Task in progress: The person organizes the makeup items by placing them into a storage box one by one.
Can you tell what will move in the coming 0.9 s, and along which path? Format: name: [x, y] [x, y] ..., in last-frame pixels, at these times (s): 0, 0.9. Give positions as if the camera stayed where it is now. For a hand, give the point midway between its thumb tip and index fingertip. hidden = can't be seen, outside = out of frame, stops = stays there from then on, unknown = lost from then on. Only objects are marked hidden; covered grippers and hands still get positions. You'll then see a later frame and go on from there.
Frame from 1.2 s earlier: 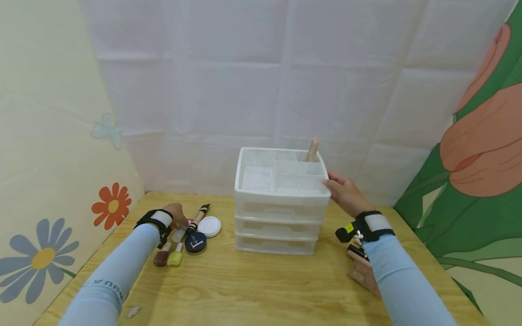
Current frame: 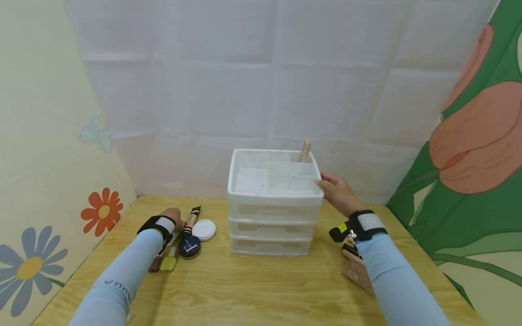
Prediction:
small clear bottle with red cap: [178, 231] [172, 218]
left hand: [189, 228] [187, 214]

